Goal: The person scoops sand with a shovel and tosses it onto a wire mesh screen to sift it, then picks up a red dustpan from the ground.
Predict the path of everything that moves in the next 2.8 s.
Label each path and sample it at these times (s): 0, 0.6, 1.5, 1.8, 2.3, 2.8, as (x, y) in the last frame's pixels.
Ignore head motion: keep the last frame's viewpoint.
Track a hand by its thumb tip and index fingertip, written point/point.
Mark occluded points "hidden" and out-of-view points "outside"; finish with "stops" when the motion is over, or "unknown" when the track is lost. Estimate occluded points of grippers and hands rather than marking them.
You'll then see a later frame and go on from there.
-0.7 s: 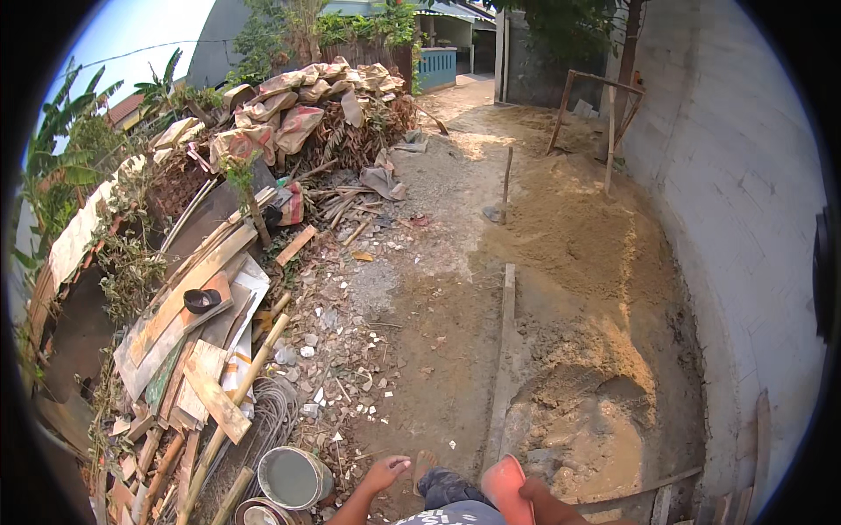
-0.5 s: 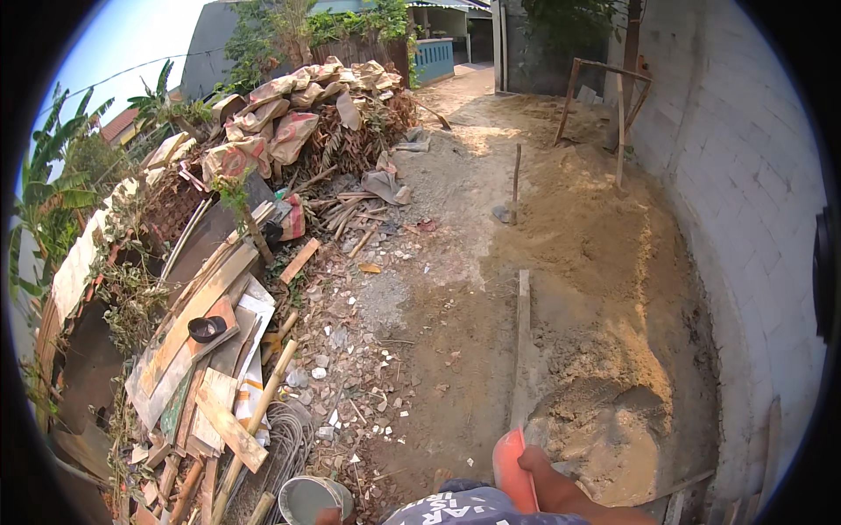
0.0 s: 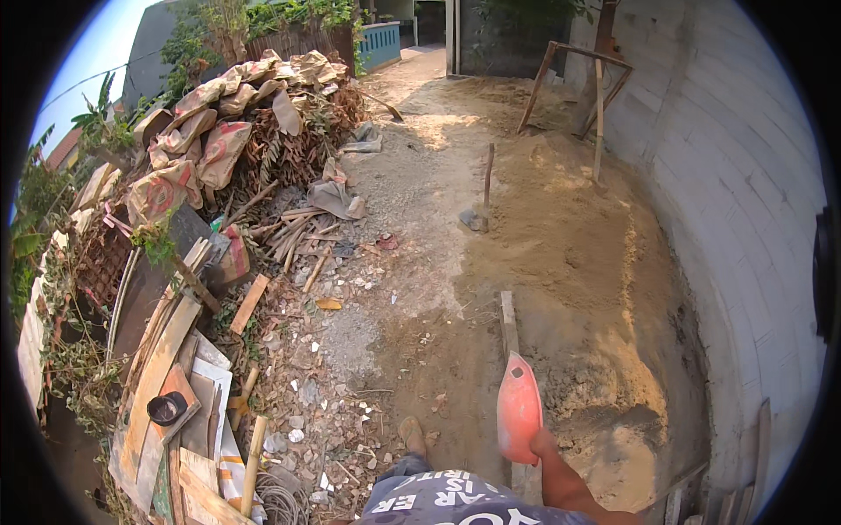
red plastic dustpan: (519, 408) (502, 360) (405, 158) (375, 168) (368, 133) (399, 131)
left hand: (358, 509)/(353, 506) (400, 236)/(401, 239) (398, 168)/(391, 176) (366, 165)/(367, 168) (376, 136)/(378, 137) (392, 128)/(393, 128)
right hand: (533, 443)/(538, 440) (498, 358)/(501, 362) (415, 159)/(415, 161) (487, 152)/(488, 163) (492, 180)/(490, 185) (498, 169)/(498, 170)

